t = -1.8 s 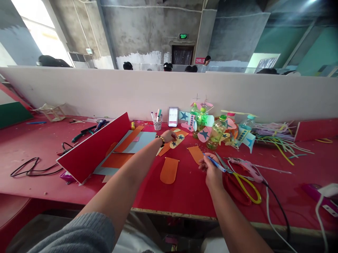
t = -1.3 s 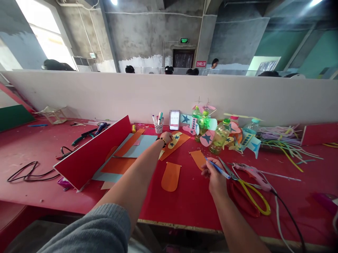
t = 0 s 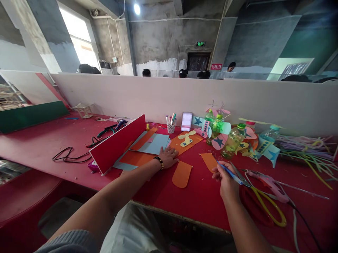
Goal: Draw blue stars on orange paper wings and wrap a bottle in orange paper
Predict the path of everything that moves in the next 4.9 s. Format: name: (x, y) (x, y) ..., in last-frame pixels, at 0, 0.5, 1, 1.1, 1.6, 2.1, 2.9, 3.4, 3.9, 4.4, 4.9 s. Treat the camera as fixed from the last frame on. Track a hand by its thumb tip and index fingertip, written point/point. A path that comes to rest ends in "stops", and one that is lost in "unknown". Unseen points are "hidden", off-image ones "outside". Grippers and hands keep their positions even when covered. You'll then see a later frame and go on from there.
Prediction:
blue marker pen: (230, 174) (230, 173) (227, 173) (224, 173) (211, 177) (206, 178) (210, 174) (223, 186) (217, 186) stops
rounded orange paper wing: (182, 174) (182, 174) (182, 174) (188, 175) (193, 188) (197, 199) (198, 199) (196, 197) (194, 194) stops
left hand: (179, 159)/(179, 153) (182, 164)/(183, 159) (185, 175)/(187, 166) (188, 192)/(190, 177) (206, 227)/(203, 198) (207, 234)/(208, 208) (196, 220)/(203, 206) (197, 221)/(201, 203) (198, 221)/(200, 205) (196, 214)/(198, 203) (196, 214)/(198, 203)
right hand: (219, 164)/(220, 164) (218, 164)/(219, 163) (214, 164)/(216, 163) (212, 165)/(213, 163) (202, 175)/(202, 168) (200, 179)/(198, 170) (203, 172)/(204, 165) (213, 180)/(208, 178) (206, 184)/(206, 186) (205, 187)/(206, 190) (204, 185)/(205, 186)

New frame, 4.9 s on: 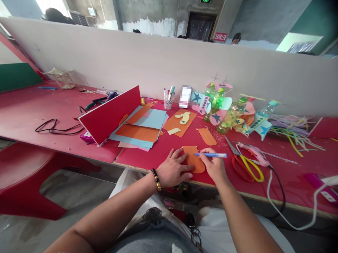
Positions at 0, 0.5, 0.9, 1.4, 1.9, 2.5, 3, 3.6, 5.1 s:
blue marker pen: (211, 155) (211, 156) (214, 153) (209, 133) (205, 130) (205, 133) stops
rounded orange paper wing: (194, 160) (194, 159) (194, 157) (193, 135) (193, 134) (192, 135) hidden hidden hidden
left hand: (192, 176)/(194, 168) (193, 178)/(197, 167) (193, 172)/(196, 164) (191, 145)/(194, 140) stops
right hand: (201, 154)/(201, 154) (201, 153)/(202, 155) (204, 149)/(204, 151) (202, 129)/(203, 131) (199, 129)/(200, 131) (200, 131)/(200, 133) (199, 131)/(199, 133) (198, 133)/(199, 135) (201, 133)/(201, 135)

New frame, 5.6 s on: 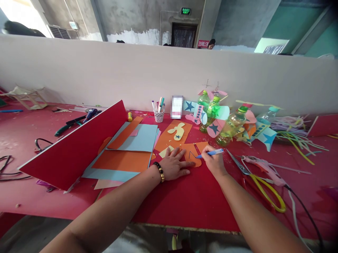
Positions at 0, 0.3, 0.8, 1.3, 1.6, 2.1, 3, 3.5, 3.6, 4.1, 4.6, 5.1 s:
blue marker pen: (210, 153) (209, 153) (201, 153) (200, 153) (204, 152) (211, 150) (205, 153) (202, 153) (202, 153) (202, 153) (208, 151) (210, 152)
right hand: (203, 153)/(205, 157) (202, 151)/(202, 154) (194, 152)/(195, 155) (193, 152)/(194, 155) (197, 151)/(198, 154) (204, 150)/(204, 153) (197, 152)/(198, 155) (195, 152)/(196, 154) (195, 152)/(196, 154) (195, 152)/(195, 154) (201, 151)/(201, 153) (204, 152)/(204, 155)

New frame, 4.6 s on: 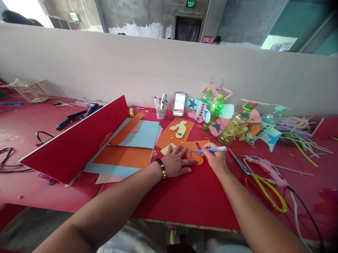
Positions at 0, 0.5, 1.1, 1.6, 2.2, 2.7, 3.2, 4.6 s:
blue marker pen: (211, 150) (213, 150) (211, 151) (214, 151) (208, 151) (206, 151) (206, 154) (202, 151)
right hand: (203, 149)/(204, 151) (206, 150)/(206, 153) (205, 151)/(206, 154) (207, 152)/(209, 156) (200, 150)/(201, 152) (199, 150)/(200, 154) (198, 154)/(200, 158) (194, 150)/(195, 153)

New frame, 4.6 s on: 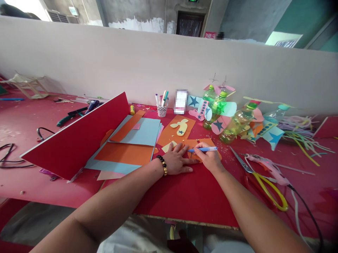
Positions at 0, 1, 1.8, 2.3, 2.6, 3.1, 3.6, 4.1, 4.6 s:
blue marker pen: (203, 149) (210, 150) (217, 150) (210, 152) (209, 152) (214, 149) (216, 147) stops
right hand: (195, 148)/(196, 151) (202, 150)/(204, 153) (210, 151)/(212, 154) (201, 152)/(203, 156) (200, 153)/(202, 156) (206, 148)/(207, 152) (208, 147)/(209, 149) stops

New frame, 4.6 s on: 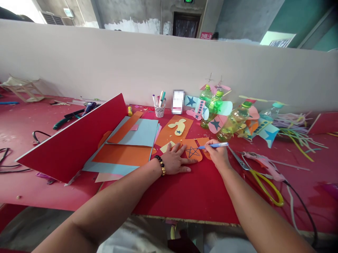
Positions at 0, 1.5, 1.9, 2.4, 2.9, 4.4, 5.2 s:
blue marker pen: (213, 145) (209, 147) (202, 148) (202, 147) (210, 145) (206, 145) (207, 146)
right hand: (206, 145)/(206, 147) (201, 146)/(201, 148) (194, 147)/(194, 149) (194, 147)/(195, 149) (202, 143)/(203, 146) (199, 143)/(199, 146) (201, 145)/(201, 148)

